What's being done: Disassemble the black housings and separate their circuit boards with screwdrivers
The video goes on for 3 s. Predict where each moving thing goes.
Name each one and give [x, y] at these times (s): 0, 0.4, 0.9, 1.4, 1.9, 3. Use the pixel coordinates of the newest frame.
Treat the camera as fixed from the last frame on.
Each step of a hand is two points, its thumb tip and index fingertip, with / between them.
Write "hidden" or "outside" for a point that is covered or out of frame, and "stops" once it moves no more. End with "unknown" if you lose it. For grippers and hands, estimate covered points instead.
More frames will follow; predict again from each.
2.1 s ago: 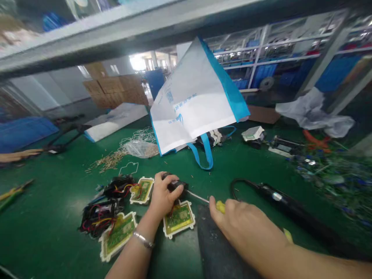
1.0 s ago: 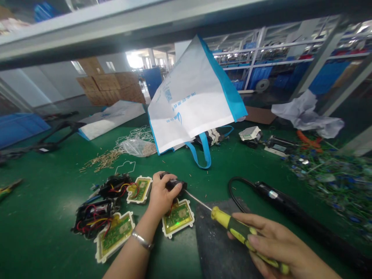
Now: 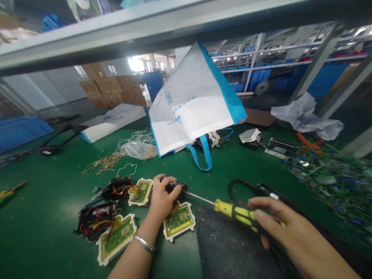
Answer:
yellow and black screwdriver: [226, 212] [225, 206] [225, 201] [220, 191] [222, 192] [225, 189]
left hand: [177, 185]/[176, 181] [174, 182]/[174, 180] [174, 182]/[173, 179] [172, 181]/[171, 178] [171, 180]/[169, 178] [174, 183]/[172, 179]

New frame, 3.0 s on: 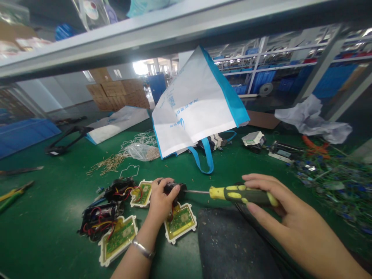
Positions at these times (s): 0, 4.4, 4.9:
green circuit board in white tray: [180, 222] [185, 218] [182, 213]
left hand: [176, 185]/[174, 182] [178, 190]/[172, 180] [175, 195]/[174, 184]

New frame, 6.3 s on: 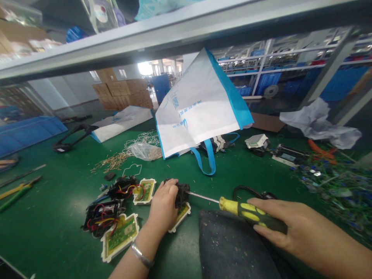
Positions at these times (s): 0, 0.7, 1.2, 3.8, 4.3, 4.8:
yellow and black screwdriver: [238, 208] [243, 222] [240, 213] hidden hidden [241, 194]
green circuit board in white tray: [181, 216] [184, 214] [183, 216] hidden hidden [189, 211]
right hand: [257, 222]/[244, 203] [264, 244]/[253, 237] [274, 221]/[246, 210] unknown

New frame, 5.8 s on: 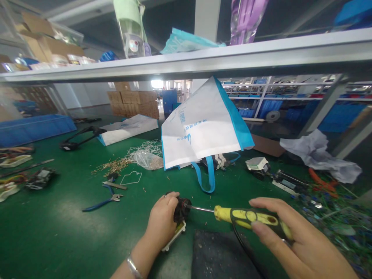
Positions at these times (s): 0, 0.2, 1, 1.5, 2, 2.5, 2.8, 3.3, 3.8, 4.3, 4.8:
yellow and black screwdriver: [234, 216] [232, 214] [234, 217] [233, 215] [235, 216] [232, 215] [234, 218] [238, 222] [235, 205] [226, 218] [230, 212]
black housing with colored wires: [182, 209] [181, 209] [181, 208] [181, 208] [181, 209] [181, 208] [182, 211] [183, 204] [178, 201] [176, 202] [182, 208]
green circuit board in white tray: [177, 233] [176, 233] [176, 233] [176, 234] [176, 233] [176, 233] [176, 234] [172, 231] [168, 229] [170, 234] [179, 251]
round black cap: [186, 208] [185, 207] [186, 207] [186, 208] [186, 207] [186, 208] [187, 209] [197, 219] stops
left hand: [173, 214]/[179, 206] [173, 214]/[179, 207] [174, 214]/[179, 208] [175, 213]/[178, 208] [174, 213]/[178, 207] [173, 214]/[179, 207] [176, 220]/[179, 209] [184, 218]/[191, 201] [169, 199]/[168, 189] [170, 202]/[167, 203] [176, 204]/[170, 210]
right hand: [256, 219]/[252, 205] [254, 222]/[250, 203] [256, 215]/[253, 205] [256, 219]/[251, 203] [258, 216]/[253, 208] [255, 221]/[250, 202] [258, 224]/[250, 208] [262, 220]/[254, 211] [259, 209]/[255, 202] [248, 234]/[242, 228] outside/[184, 223]

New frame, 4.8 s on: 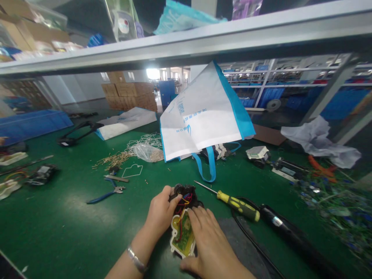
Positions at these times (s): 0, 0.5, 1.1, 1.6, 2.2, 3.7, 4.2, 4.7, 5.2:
black housing with colored wires: [184, 197] [166, 190] [163, 196] [119, 195] [90, 191] [87, 197] stops
green circuit board in white tray: [183, 236] [188, 236] [192, 237] [148, 216] [114, 207] stops
left hand: [178, 194]/[173, 200] [159, 184]/[154, 192] [158, 189]/[156, 189] [115, 190]/[106, 199] [91, 186]/[79, 187] [124, 165]/[120, 163] unknown
right hand: [181, 270]/[187, 211] [192, 257]/[186, 214] [195, 258]/[191, 216] [216, 222]/[212, 205] [250, 210]/[243, 204] unknown

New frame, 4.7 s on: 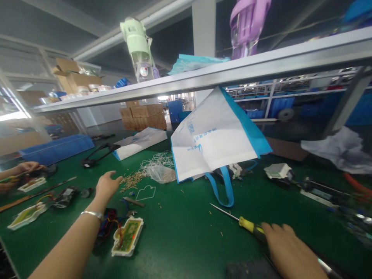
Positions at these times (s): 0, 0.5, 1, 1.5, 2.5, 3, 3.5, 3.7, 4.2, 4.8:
yellow and black screwdriver: [253, 228] [253, 228] [253, 228] [253, 228] [279, 239] [302, 266] [288, 263] [286, 261] [281, 260] [283, 275]
black housing with white base: hidden [232, 174] [231, 171] [228, 176] [217, 247] [204, 241] [199, 237] stops
left hand: [121, 175]/[115, 172] [230, 193]/[236, 189] [234, 172]/[230, 166] [230, 178]/[225, 174] [226, 275]/[212, 237] [202, 255]/[201, 233] [196, 247]/[193, 230] [196, 246]/[192, 230] [205, 266]/[195, 230] [207, 254]/[194, 236]
right hand: [277, 235]/[261, 227] [279, 237]/[267, 235] [279, 238]/[268, 236] [276, 238]/[268, 235] [305, 253]/[292, 239] [328, 267]/[321, 273] [311, 257]/[302, 266] [306, 252]/[303, 266] [296, 249]/[294, 266] outside/[286, 266]

